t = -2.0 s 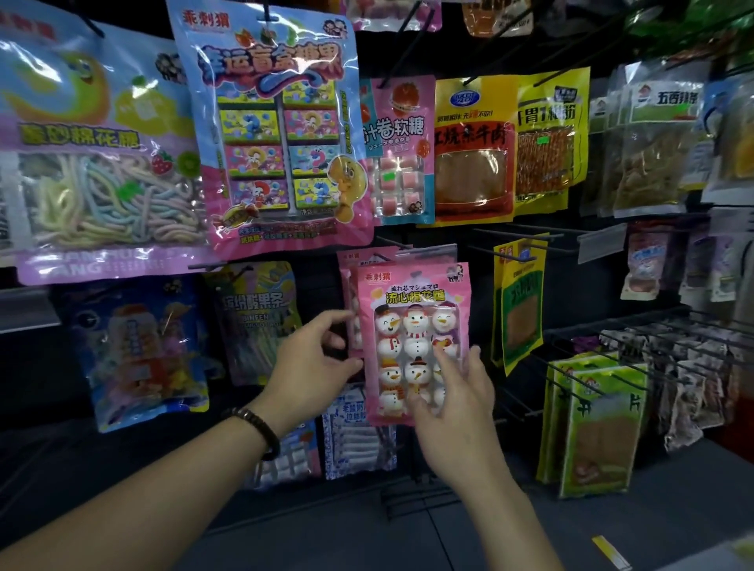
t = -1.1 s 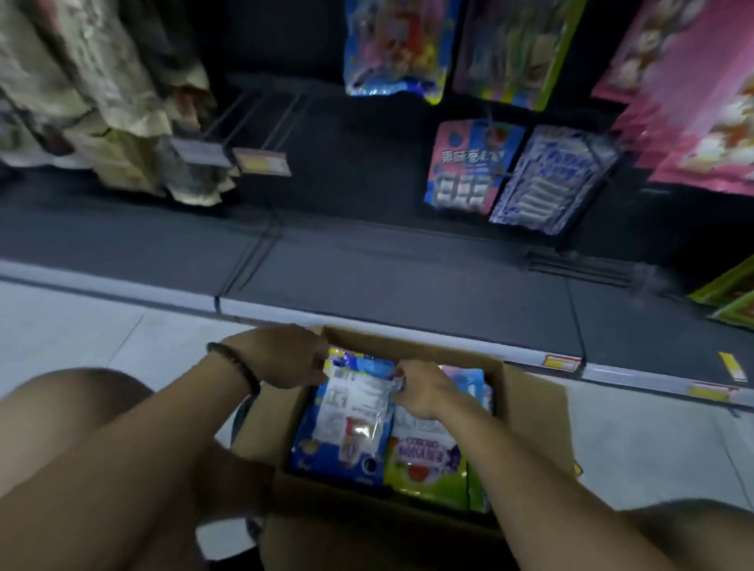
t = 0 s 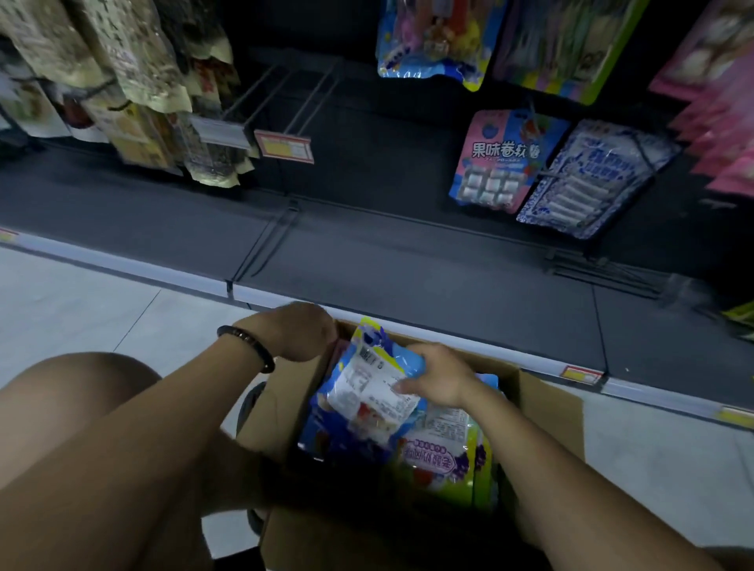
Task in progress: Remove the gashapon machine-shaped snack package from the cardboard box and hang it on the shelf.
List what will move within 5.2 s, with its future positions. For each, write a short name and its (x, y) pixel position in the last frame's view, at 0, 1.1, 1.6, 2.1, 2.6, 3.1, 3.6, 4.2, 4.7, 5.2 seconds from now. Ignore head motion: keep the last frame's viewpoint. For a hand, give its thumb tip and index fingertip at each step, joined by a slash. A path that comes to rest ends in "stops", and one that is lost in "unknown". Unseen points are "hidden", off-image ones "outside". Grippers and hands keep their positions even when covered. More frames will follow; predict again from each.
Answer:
blue gashapon machine candy package: (368, 394) (420, 228) (424, 134) (441, 25) (441, 14) outside stops
green and pink yogurt candy package: (438, 447) (438, 447) (438, 447) (438, 447) (438, 447) (438, 447) (438, 447) (438, 447) (409, 414) (414, 429)
left hand: (325, 332)/(319, 343) (374, 233)/(379, 198) (383, 100)/outside (402, 12)/outside outside (412, 30)/outside (369, 224)/(375, 205) (329, 384)/(330, 366) (354, 384)/(350, 369) (365, 392)/(362, 377)
right hand: (390, 386)/(399, 367) (473, 226)/(474, 199) (442, 131)/(533, 26) (470, 27)/outside (466, 4)/outside outside (460, 164)/(459, 139) (402, 408)/(416, 380) (435, 429)/(453, 370) (436, 439)/(453, 389)

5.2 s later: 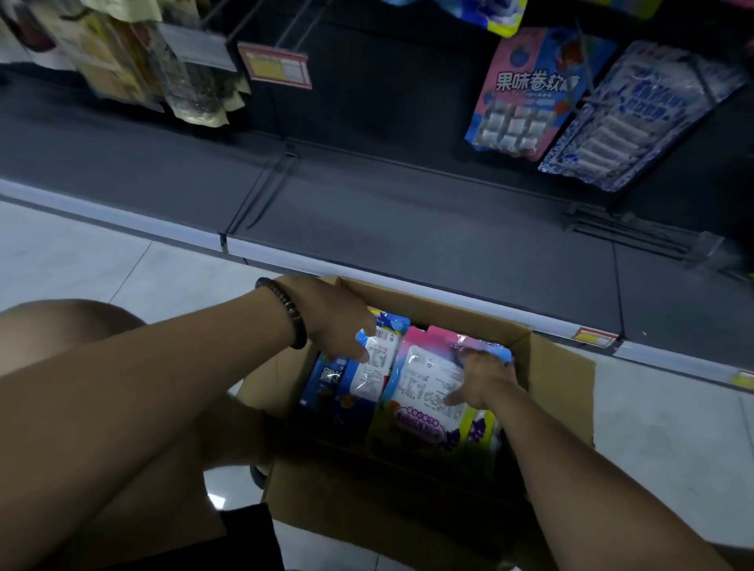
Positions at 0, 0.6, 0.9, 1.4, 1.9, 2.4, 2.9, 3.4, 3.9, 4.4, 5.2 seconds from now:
green and pink yogurt candy package: (426, 398) (474, 274) (470, 230) (543, 194) (752, 29) outside outside outside outside stops
green and pink yogurt candy package: (477, 346) (477, 346) (477, 346) (477, 346) (477, 346) (477, 346) (477, 346) (477, 346) (477, 346) (461, 405) (446, 402)
left hand: (371, 355)/(367, 339) (405, 200)/(391, 261) (425, 227)/(405, 218) (439, 230)/(443, 173) (570, 122)/outside outside outside outside (507, 217)/(505, 198) (455, 399)/(450, 367) (439, 373)/(433, 350)
right hand: (442, 400)/(460, 350) (528, 266)/(581, 272) (490, 302)/(493, 307) (538, 256)/(596, 161) (678, 158)/outside outside outside (669, 60)/outside (570, 276)/(570, 264) (474, 411)/(495, 399) (452, 386)/(472, 392)

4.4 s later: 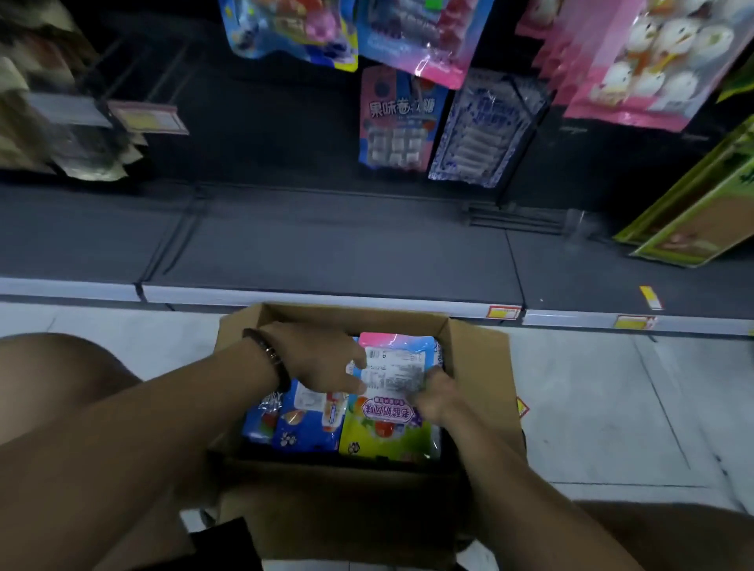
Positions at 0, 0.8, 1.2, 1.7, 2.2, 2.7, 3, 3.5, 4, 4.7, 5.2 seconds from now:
green and pink yogurt candy package: (392, 396) (381, 396) (368, 293) (351, 221) (368, 140) outside outside outside outside outside outside
blue gashapon machine candy package: (312, 412) (312, 412) (312, 412) (312, 412) (312, 412) (312, 412) (312, 412) (312, 412) (312, 412) (312, 412) (312, 387)
left hand: (367, 383)/(366, 359) (353, 366)/(351, 348) (301, 257)/(306, 282) (316, 231)/(317, 203) (335, 205)/(324, 122) (369, 110)/outside (395, 39)/outside (424, 10)/outside (420, 14)/outside (321, 279)/(325, 264) (288, 318)/(281, 313)
right hand: (405, 398)/(424, 384) (385, 381)/(405, 383) (386, 294)/(386, 277) (423, 216)/(399, 220) (403, 209)/(447, 107) (457, 110)/outside (476, 59)/outside (494, 38)/outside (466, 70)/outside (397, 259)/(397, 253) (321, 389)/(330, 361)

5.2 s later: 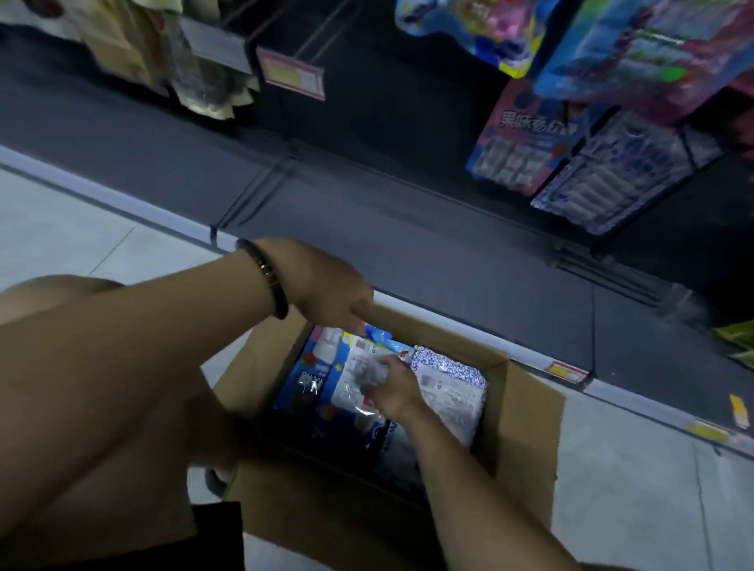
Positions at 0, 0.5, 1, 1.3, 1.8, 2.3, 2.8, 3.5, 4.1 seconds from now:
blue gashapon machine candy package: (359, 394) (351, 397) (352, 400) (356, 379) (440, 269) (424, 203) (454, 88) outside outside
left hand: (368, 327)/(357, 315) (356, 313)/(343, 304) (362, 328)/(341, 320) (358, 320)/(342, 312) (390, 208)/(377, 272) (398, 212)/(409, 176) (395, 98)/(408, 58) outside outside
right hand: (361, 393)/(375, 366) (348, 392)/(369, 330) (365, 405)/(368, 356) (372, 390)/(383, 366) (452, 301)/(479, 284) (469, 271)/(489, 208) (459, 184)/(562, 38) outside outside

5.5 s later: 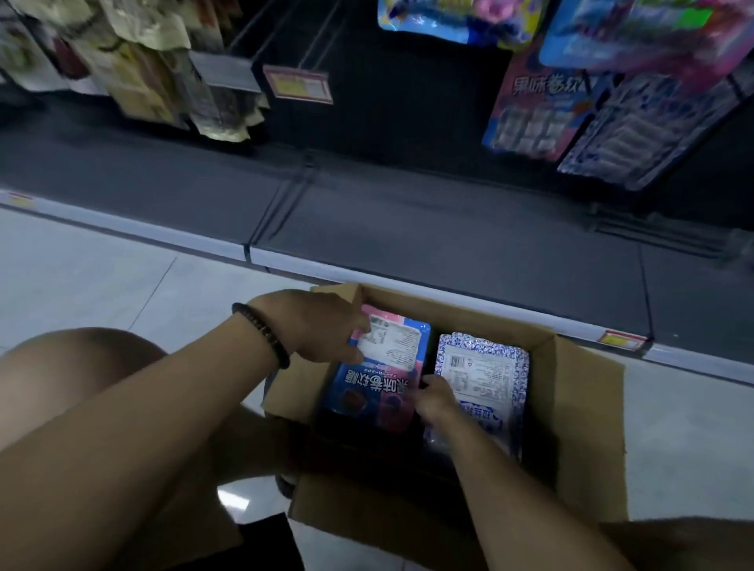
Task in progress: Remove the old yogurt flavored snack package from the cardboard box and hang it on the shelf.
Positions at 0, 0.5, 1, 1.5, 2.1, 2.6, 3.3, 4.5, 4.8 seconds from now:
pink and blue fruit roll candy package: (379, 369) (383, 363) (406, 349) (466, 280) (560, 237) (560, 203) (565, 190) (561, 153) (561, 153)
pink and blue fruit roll candy package: hidden hidden (399, 345) (399, 345) (399, 345) (399, 345) (399, 345) (399, 345) (386, 372)
left hand: (366, 355)/(366, 336) (374, 355)/(373, 338) (368, 414)/(397, 354) (414, 245)/(415, 250) (528, 170)/(535, 176) (533, 138)/(543, 150) (533, 121)/(546, 133) (446, 298)/(434, 287) (386, 365)/(379, 348)
right hand: (400, 396)/(410, 398) (387, 394)/(400, 394) (447, 306)/(450, 310) (568, 248)/(555, 263) (645, 168)/(630, 182) (639, 144)/(618, 153) (651, 127)/(638, 134) (498, 272)/(490, 279) (420, 361)/(427, 371)

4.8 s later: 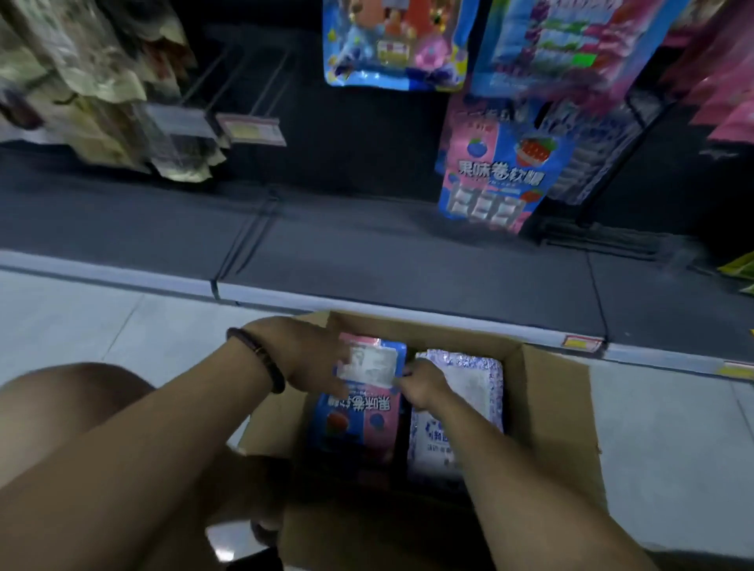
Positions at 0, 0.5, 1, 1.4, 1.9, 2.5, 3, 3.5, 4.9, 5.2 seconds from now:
pink and blue fruit roll candy package: (359, 398) (362, 387) (364, 359) (397, 314) (416, 286) (469, 246) (496, 191) (489, 199) (484, 185) (484, 185)
left hand: (353, 390)/(347, 374) (352, 383)/(352, 357) (316, 396)/(339, 349) (364, 323)/(365, 308) (386, 203)/(396, 214) (451, 192)/(443, 214) (485, 136)/(490, 147) (477, 143)/(483, 145) (432, 450)/(428, 452) (419, 446)/(419, 443)
right hand: (393, 383)/(400, 393) (372, 414)/(394, 397) (392, 355)/(379, 348) (436, 292)/(423, 283) (491, 211)/(517, 253) (536, 197)/(532, 234) (572, 149)/(558, 188) (551, 169)/(559, 167) (481, 443)/(482, 451) (481, 450)/(488, 462)

